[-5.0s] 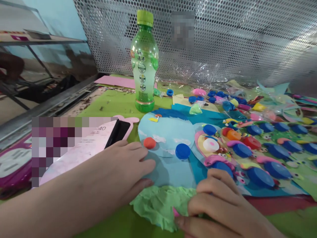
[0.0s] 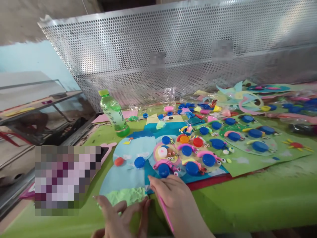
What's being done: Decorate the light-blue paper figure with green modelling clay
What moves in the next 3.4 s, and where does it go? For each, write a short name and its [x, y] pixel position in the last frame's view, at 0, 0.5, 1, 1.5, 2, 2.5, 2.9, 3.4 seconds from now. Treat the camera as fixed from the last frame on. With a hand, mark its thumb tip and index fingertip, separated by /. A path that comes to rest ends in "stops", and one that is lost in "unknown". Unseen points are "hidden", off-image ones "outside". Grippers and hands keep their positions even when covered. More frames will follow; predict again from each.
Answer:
pink sculpting tool: [164, 210] [168, 202] [153, 199] [114, 193] [119, 194] [127, 192] [130, 194] [136, 195]
small green clay scrap: hidden hidden [86, 194] [86, 192] [91, 189] [89, 187] [86, 187] [86, 186]
right hand: [161, 182]/[148, 178] [157, 187]/[146, 183] [138, 201]/[132, 210] [95, 211]/[91, 213] [102, 210]/[102, 212] [112, 209]/[110, 209] [114, 212]/[111, 213] [120, 213]/[118, 214]

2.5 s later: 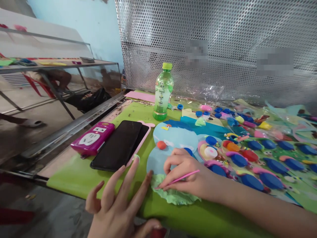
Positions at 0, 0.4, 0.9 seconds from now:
pink sculpting tool: [179, 178] [183, 182] [191, 186]
left hand: [158, 221]/[150, 177] [158, 218]/[153, 176] [157, 215]/[153, 175]
right hand: [162, 189]/[159, 188] [166, 193]/[162, 193] [175, 197]/[172, 198]

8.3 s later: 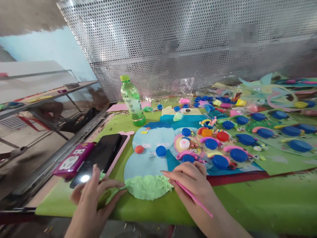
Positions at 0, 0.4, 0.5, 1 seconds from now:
pink sculpting tool: [191, 195] [194, 182] [189, 179] [139, 173]
small green clay scrap: hidden hidden [102, 200] [106, 188]
right hand: [175, 176]/[164, 175] [176, 176]/[168, 174] [169, 179]/[165, 184] [127, 183]/[125, 187]

